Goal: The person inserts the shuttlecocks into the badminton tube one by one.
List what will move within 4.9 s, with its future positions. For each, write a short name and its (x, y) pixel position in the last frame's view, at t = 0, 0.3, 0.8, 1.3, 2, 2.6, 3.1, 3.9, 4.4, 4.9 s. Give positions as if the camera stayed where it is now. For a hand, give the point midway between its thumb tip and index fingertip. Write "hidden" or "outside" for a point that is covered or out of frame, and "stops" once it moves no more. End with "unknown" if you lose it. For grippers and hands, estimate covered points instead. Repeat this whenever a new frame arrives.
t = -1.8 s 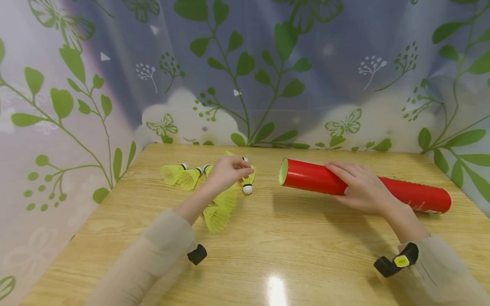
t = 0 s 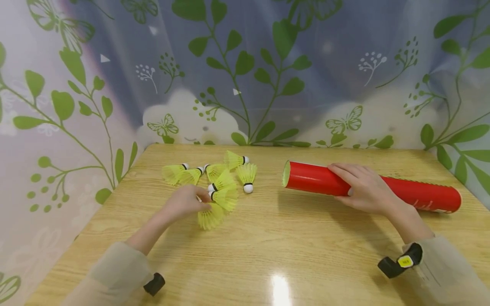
yellow shuttlecock: (211, 217) (202, 209) (216, 206) (237, 193) (262, 175) (277, 173) (280, 175) (281, 175) (283, 175) (285, 172)
left hand: (213, 202) (206, 192) (217, 191) (235, 179) (257, 166) (273, 164) (275, 167) (278, 172) (281, 174) (284, 172)

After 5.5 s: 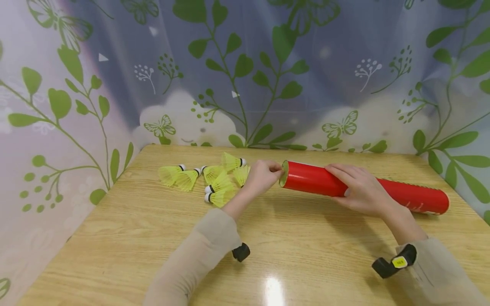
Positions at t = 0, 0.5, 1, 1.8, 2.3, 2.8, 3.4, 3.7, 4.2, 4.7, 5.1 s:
yellow shuttlecock: (220, 197) (220, 197) (220, 197) (220, 197) (227, 202) (223, 203) (237, 199) (249, 198) (259, 185) (262, 173) (269, 173)
left hand: (282, 171) (281, 169) (263, 169) (233, 186) (228, 192) (219, 193) (233, 186) (243, 185) (251, 174) (255, 167) (262, 167)

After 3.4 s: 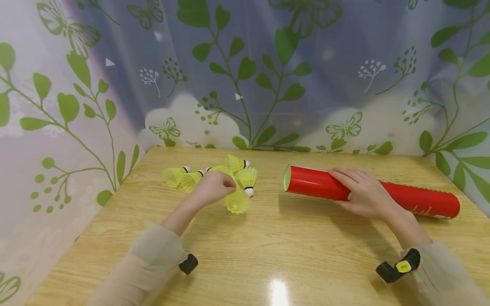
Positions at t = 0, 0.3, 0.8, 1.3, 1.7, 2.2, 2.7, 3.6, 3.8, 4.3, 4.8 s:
yellow shuttlecock: (237, 201) (248, 200) (259, 188) (264, 176) (272, 175) (277, 174) (276, 177) (279, 176) (280, 176) stops
left hand: (236, 188) (246, 187) (255, 176) (258, 168) (265, 168) (272, 168) (272, 174) (278, 175) (280, 175) (284, 175) (284, 174)

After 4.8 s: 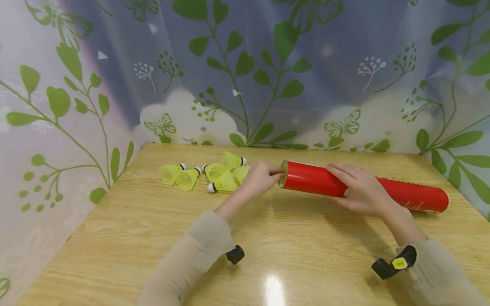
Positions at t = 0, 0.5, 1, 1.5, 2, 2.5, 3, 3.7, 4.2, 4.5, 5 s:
yellow shuttlecock: (188, 178) (188, 178) (188, 178) (188, 178) (188, 178) (188, 178) (192, 175) (190, 176) (202, 169) (215, 164) (240, 167)
left hand: (283, 172) (274, 172) (251, 172) (218, 173) (197, 177) (198, 180) (195, 184) (188, 178) (198, 169) (209, 165) (234, 170)

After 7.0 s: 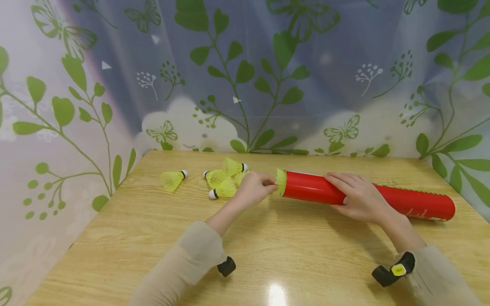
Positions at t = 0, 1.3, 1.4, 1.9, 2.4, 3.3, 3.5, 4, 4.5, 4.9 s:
left hand: (276, 184) (281, 182) (282, 182) (282, 185) (282, 186) (254, 180) (240, 177) (203, 173) (178, 177) (178, 179)

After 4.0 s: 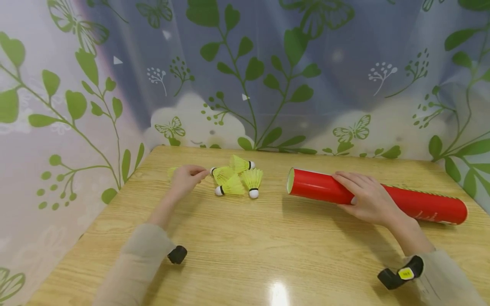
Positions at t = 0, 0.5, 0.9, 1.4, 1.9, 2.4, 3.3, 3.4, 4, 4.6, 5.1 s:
yellow shuttlecock: (171, 173) (171, 173) (183, 174) (185, 173) (182, 167) (197, 163) (231, 167) (234, 167) (252, 173) (272, 179) (280, 182)
left hand: (211, 170) (185, 173) (185, 175) (182, 173) (180, 168) (193, 164) (224, 168) (228, 169) (246, 174) (264, 180) (273, 181)

